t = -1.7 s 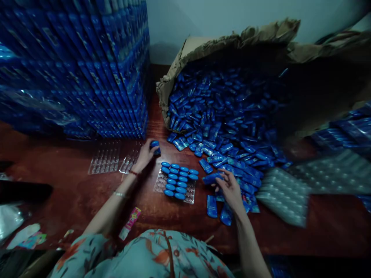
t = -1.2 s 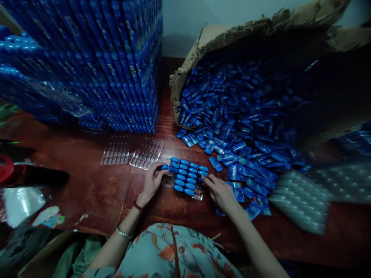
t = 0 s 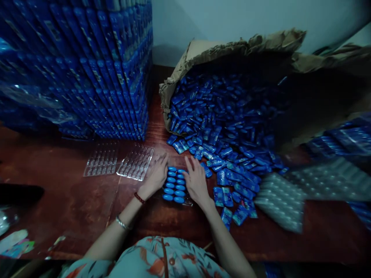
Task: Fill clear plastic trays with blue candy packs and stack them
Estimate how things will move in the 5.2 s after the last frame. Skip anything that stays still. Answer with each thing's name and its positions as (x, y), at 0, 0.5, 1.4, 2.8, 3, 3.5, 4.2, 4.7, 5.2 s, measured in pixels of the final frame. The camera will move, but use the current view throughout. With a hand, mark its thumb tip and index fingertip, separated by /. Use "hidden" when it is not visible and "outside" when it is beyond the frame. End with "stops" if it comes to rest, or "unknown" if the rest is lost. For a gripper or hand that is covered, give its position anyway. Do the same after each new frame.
left hand: (167, 165)/(170, 154) (168, 159)/(170, 154) (169, 161)/(169, 161) (160, 164)/(159, 157) (163, 165)/(161, 158) (156, 163)/(159, 156) (160, 185)/(158, 167) (161, 184)/(160, 172) (163, 189)/(163, 172)
right hand: (184, 171)/(185, 159) (184, 170)/(181, 161) (204, 188)/(202, 179) (188, 178)/(189, 164) (184, 175)/(182, 166) (164, 169)/(160, 165) (157, 164)/(159, 160) (168, 168)/(168, 165) (160, 166)/(163, 164)

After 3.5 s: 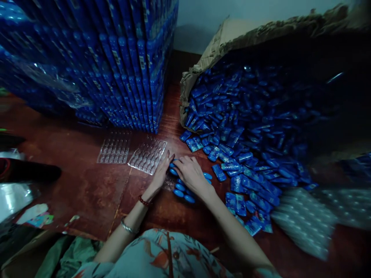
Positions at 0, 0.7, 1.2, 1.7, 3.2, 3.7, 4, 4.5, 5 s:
clear plastic tray with blue candy packs: (182, 187) (180, 185) (181, 183) (182, 186) (183, 188) (193, 189) stops
blue candy pack: hidden hidden hidden hidden hidden hidden hidden (176, 141) (167, 181)
blue candy pack: hidden hidden hidden hidden hidden hidden hidden (212, 147) (208, 193)
left hand: (168, 160)/(171, 152) (169, 182)/(169, 163) (171, 181)/(171, 169) (172, 186)/(173, 169) (169, 174)/(172, 165) (186, 157)/(188, 149) (194, 147)/(195, 138) (176, 147)/(177, 144) (165, 184)/(167, 178)
right hand: (176, 167)/(172, 162) (169, 161)/(171, 157) (180, 167)/(180, 163) (172, 164)/(175, 162) (189, 169)/(189, 163) (202, 165)/(198, 160) (198, 140)/(194, 136) (213, 154)/(213, 149) (216, 202)/(212, 193)

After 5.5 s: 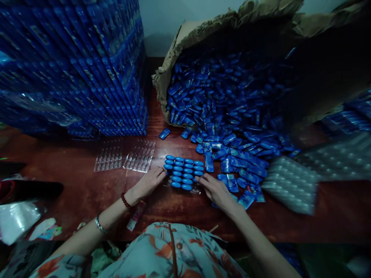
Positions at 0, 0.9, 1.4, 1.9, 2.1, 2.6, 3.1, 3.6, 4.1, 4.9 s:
blue candy pack: (165, 134) (165, 134) (168, 136) (148, 185) (152, 185) (152, 179) (162, 173) hidden hidden hidden
blue candy pack: (209, 164) (209, 164) (211, 171) (210, 190) (199, 184) (195, 181) (192, 179) (194, 177) stops
left hand: (163, 176)/(168, 173) (162, 153)/(166, 144) (168, 138)/(168, 135) (148, 182)/(146, 173) (153, 188)/(152, 172) (154, 183)/(152, 174) (160, 175)/(164, 172) (156, 175)/(163, 173) (158, 176)/(162, 175) (187, 153)/(192, 150)
right hand: (203, 183)/(193, 177) (212, 170)/(214, 164) (211, 176)/(214, 173) (213, 193)/(214, 188) (203, 188)/(200, 181) (200, 187)/(192, 186) (194, 184)/(192, 176) (163, 177)/(156, 173) (161, 176)/(160, 175) (216, 163)/(210, 153)

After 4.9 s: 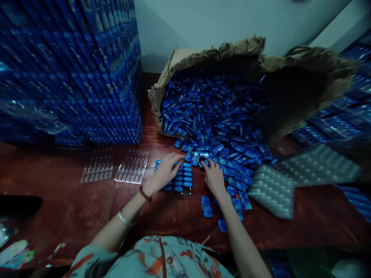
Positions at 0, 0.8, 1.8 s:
blue candy pack: (178, 144) (176, 147) (153, 189)
blue candy pack: (203, 163) (201, 175) (187, 193)
left hand: (179, 162)/(184, 159) (178, 152)/(179, 147) (146, 194)/(153, 187)
right hand: (206, 172)/(201, 162) (200, 179)/(204, 173) (194, 197)/(184, 192)

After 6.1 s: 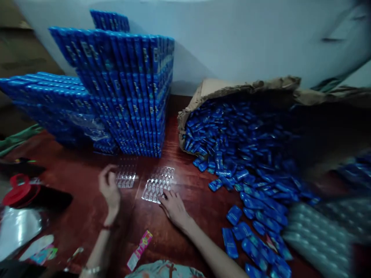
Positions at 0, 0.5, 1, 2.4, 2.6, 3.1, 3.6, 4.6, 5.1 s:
clear plastic tray: (159, 185) (186, 205) (190, 210) (202, 217) stops
blue candy pack: hidden hidden (205, 186) (194, 186) (194, 184) (182, 184) (186, 198) (197, 189) (198, 191)
blue candy pack: hidden hidden (215, 191) (212, 190) (212, 196) (218, 198) (207, 201) (200, 193) (201, 195)
left hand: (114, 175)/(114, 168) (188, 224)/(191, 216) (178, 212)/(181, 205) (192, 191)/(196, 179) (192, 187)/(193, 182) (181, 189)/(180, 178) (181, 200)/(180, 197) (193, 189)/(196, 184) (188, 176)/(188, 171)
right hand: (161, 206)/(157, 198) (249, 259)/(265, 244) (221, 199)/(235, 190) (209, 191)/(211, 180) (215, 192)/(216, 187) (222, 195)/(223, 192) (210, 203)/(210, 197) (206, 195)/(200, 187) (220, 194)/(218, 186)

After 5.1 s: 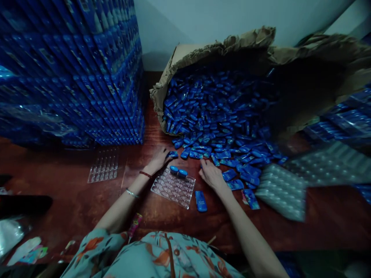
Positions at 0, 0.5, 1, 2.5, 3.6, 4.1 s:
blue candy pack: (172, 155) (161, 181) hidden (157, 182) (172, 181) (172, 181)
blue candy pack: (204, 162) (183, 181) stops
blue candy pack: hidden (216, 176) (216, 176) (188, 187) (181, 184) (181, 184)
blue candy pack: hidden hidden hidden hidden (178, 143) (170, 153)
blue candy pack: hidden hidden hidden hidden (198, 157) (207, 171)
left hand: (172, 158)/(172, 153) (159, 183)/(158, 177) (167, 184)/(175, 179) (155, 183)/(154, 180) (174, 160)/(174, 158) (169, 154)/(170, 152)
right hand: (202, 169)/(200, 162) (188, 183)/(180, 178) (184, 183)/(178, 177) (191, 191)/(188, 184) (202, 168)/(195, 159) (206, 175)/(205, 168)

